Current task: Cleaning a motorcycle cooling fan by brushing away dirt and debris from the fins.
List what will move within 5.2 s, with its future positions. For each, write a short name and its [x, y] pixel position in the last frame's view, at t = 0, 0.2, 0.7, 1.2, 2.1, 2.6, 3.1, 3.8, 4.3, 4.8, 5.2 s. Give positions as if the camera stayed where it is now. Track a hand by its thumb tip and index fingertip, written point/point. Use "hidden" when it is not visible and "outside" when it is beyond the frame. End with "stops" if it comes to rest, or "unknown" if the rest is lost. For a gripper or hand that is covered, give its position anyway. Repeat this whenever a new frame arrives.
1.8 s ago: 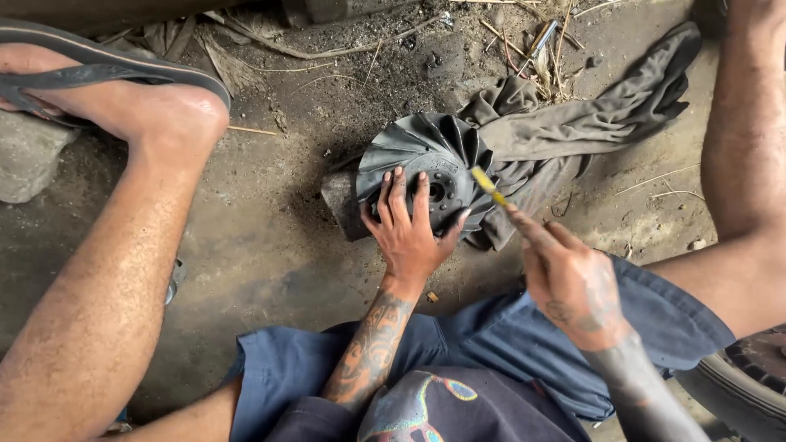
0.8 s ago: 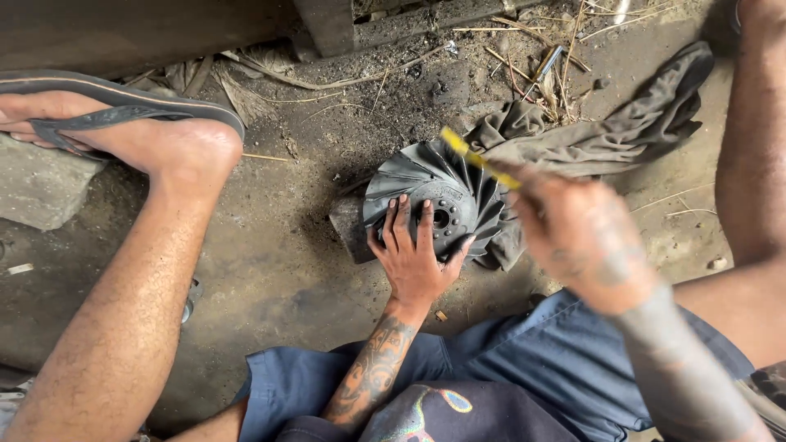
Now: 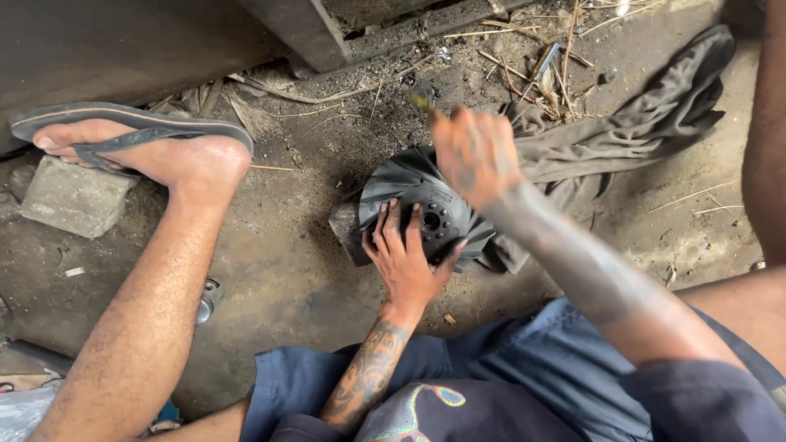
yellow-handled wire brush: [431, 110] [448, 109] [629, 140] [664, 139] [590, 191] [468, 230] [451, 214] [427, 182] [446, 197] [410, 164] [410, 167]
round finned cooling fan: [426, 211] [431, 208] [409, 196] [409, 196] [409, 196] [409, 196] [400, 205] [394, 209] [397, 217] [388, 211] [389, 211]
left hand: [465, 245]/[422, 205] [463, 249]/[427, 202] [377, 283]/[350, 226] outside/[286, 369] [217, 278]/[167, 231] [316, 361]/[325, 269] [418, 276]/[400, 201] [420, 275]/[397, 206] [419, 277]/[400, 209] [422, 273]/[395, 204] [423, 273]/[395, 204]
right hand: [446, 129]/[439, 131] [473, 128]/[464, 115] [640, 179]/[636, 162] [674, 173]/[650, 170] [599, 220]/[584, 210] [486, 266]/[486, 240] [471, 253]/[462, 225] [448, 213]/[432, 197] [478, 224]/[465, 212] [432, 190]/[414, 180] [435, 202]/[414, 180]

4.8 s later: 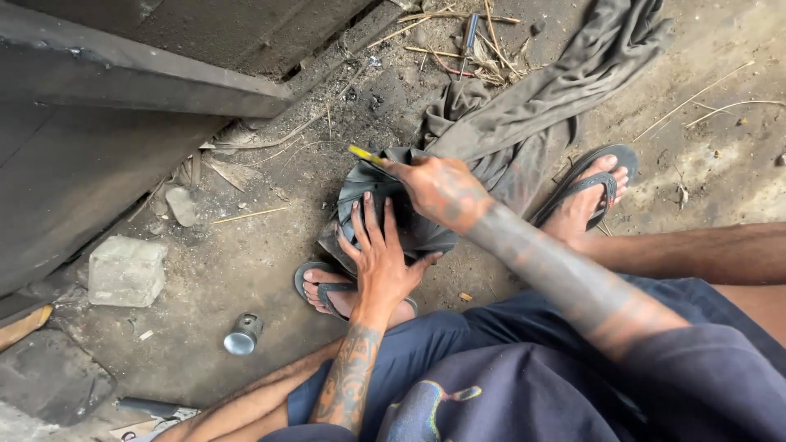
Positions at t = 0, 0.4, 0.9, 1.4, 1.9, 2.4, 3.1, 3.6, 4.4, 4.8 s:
yellow-handled wire brush: [378, 161] [381, 163] [378, 164] [416, 178] [391, 168] [377, 174] [382, 158] [380, 165] [384, 167] [388, 163]
round finned cooling fan: [397, 210] [397, 209] [396, 208] [399, 209] [398, 209] [402, 203] [418, 196] [418, 192] [425, 188] [433, 183]
left hand: [440, 258]/[390, 200] [441, 258]/[390, 201] [439, 256]/[386, 200] [439, 255]/[389, 200] [440, 250]/[387, 201] [402, 236]/[378, 202] [459, 242]/[402, 195] [458, 237]/[404, 196] [447, 242]/[406, 193] [457, 237]/[414, 189]
right hand: [405, 177]/[389, 173] [413, 187]/[390, 173] [409, 183]/[393, 181] [447, 187]/[448, 192] [407, 185]/[402, 188] [391, 205]/[378, 176] [409, 188]/[391, 169] [405, 188]/[394, 179] [405, 202]/[393, 177] [420, 195]/[397, 171]

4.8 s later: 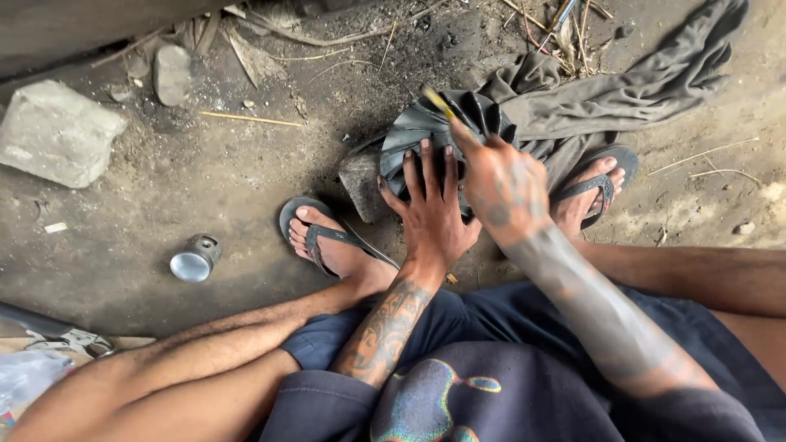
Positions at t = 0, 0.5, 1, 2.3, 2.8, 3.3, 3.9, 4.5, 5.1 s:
yellow-handled wire brush: [447, 112] [469, 128] [441, 101] [473, 132] [465, 124] [544, 127] [511, 141] [500, 107] [521, 133]
round finned cooling fan: [447, 155] [445, 154] [446, 157] [450, 161] [447, 156] [449, 155] [459, 159] [463, 161] [457, 163]
left hand: [474, 215]/[449, 152] [482, 210]/[445, 147] [485, 211]/[446, 147] [488, 213]/[452, 149] [486, 211]/[448, 147] [493, 205]/[444, 146] [488, 214]/[443, 136] [483, 214]/[447, 136] [471, 215]/[441, 134]
right hand: [474, 157]/[452, 124] [504, 174]/[479, 140] [470, 144]/[447, 112] [506, 177]/[482, 147] [492, 167]/[465, 132] [562, 168]/[553, 137] [535, 182]/[528, 160] [529, 139]/[507, 114] [556, 174]/[526, 138]

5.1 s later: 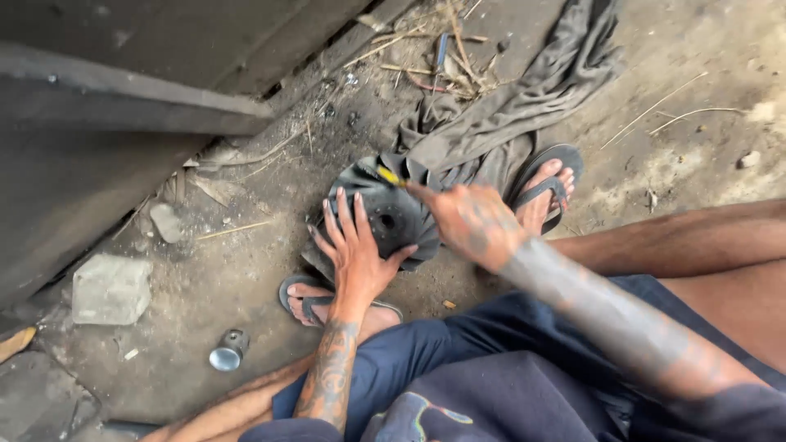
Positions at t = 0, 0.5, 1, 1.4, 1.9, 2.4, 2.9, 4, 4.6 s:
yellow-handled wire brush: [400, 183] [392, 190] [361, 170] [354, 162] [360, 178] [381, 191] [369, 187] [379, 162] [409, 185]
left hand: [414, 252]/[358, 196] [402, 253]/[355, 199] [409, 249]/[354, 205] [412, 240]/[358, 203] [413, 243]/[346, 208] [417, 241]/[354, 203] [412, 241]/[353, 208] [428, 246]/[369, 198] [426, 246]/[366, 196]
right hand: [438, 208]/[412, 183] [414, 232]/[393, 193] [384, 204]/[363, 171] [387, 201]/[361, 167] [410, 217]/[375, 182] [419, 222]/[380, 192] [409, 234]/[378, 192] [412, 174]/[407, 176] [447, 214]/[420, 190]

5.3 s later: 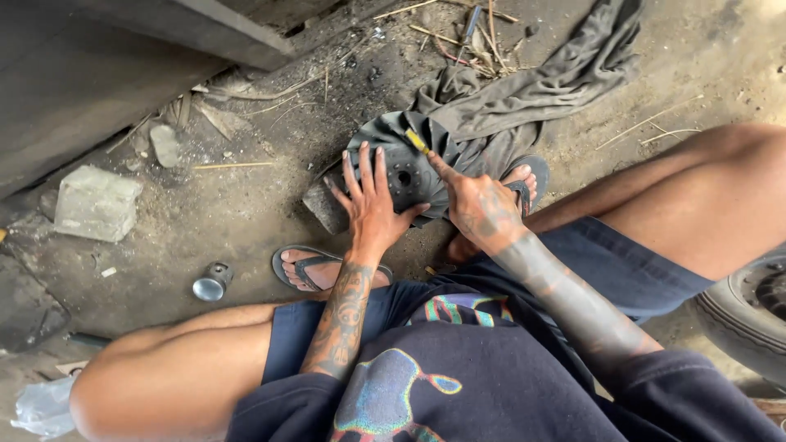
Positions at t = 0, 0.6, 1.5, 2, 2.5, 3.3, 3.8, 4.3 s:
yellow-handled wire brush: [424, 147] [392, 125] [382, 124] [375, 125] [448, 171] [486, 134] [453, 141] [420, 151]
round finned cooling fan: [402, 168] [396, 162] [396, 160] [388, 164] [397, 175] [412, 194] [398, 199] [383, 211]
left hand: [427, 211]/[381, 148] [414, 208]/[375, 151] [426, 202]/[376, 149] [425, 198]/[375, 150] [430, 214]/[377, 161] [382, 198]/[352, 172] [374, 206]/[345, 182] [376, 229]/[333, 207]
right hand: [454, 191]/[431, 153] [411, 171]/[393, 127] [412, 160]/[383, 123] [402, 158]/[383, 127] [468, 200]/[459, 173] [468, 159]/[476, 161] [432, 192]/[463, 171] [410, 196]/[439, 177]

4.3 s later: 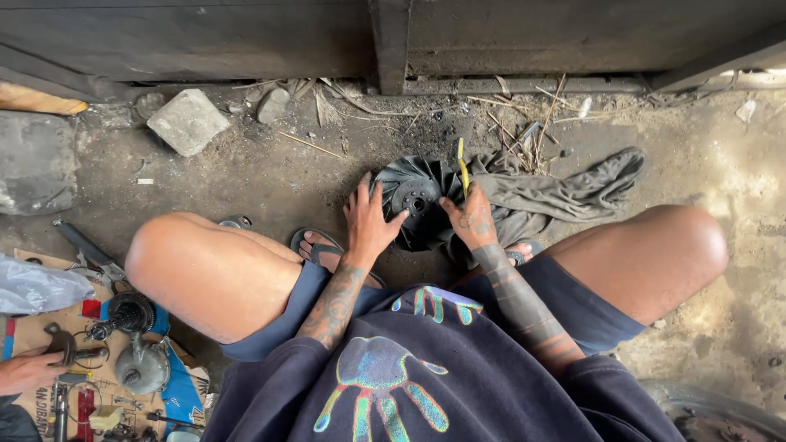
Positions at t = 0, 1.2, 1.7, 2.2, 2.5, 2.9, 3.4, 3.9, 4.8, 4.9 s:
yellow-handled wire brush: [463, 172] [449, 178] [445, 188] [446, 181] [444, 170] [437, 157] [437, 141] [447, 160] [429, 150] [427, 150]
round finned cooling fan: [416, 203] [417, 182] [418, 183] [418, 185] [416, 188] [415, 187] [416, 184] stops
left hand: [407, 212]/[381, 183] [439, 204]/[413, 162] [438, 205]/[414, 161] [437, 208]/[417, 163] [436, 209]/[416, 163] [430, 216]/[415, 163] [435, 210]/[416, 161] [440, 209]/[418, 163] [420, 204]/[412, 157] [420, 195]/[411, 157]
right hand: [442, 200]/[466, 198] [462, 207]/[453, 183] [462, 217]/[449, 193] [462, 214]/[452, 186] [457, 204]/[448, 177] [453, 188]/[440, 166] [450, 168]/[441, 153] [460, 186]/[455, 176] [432, 184]/[430, 152] [430, 186]/[425, 155]

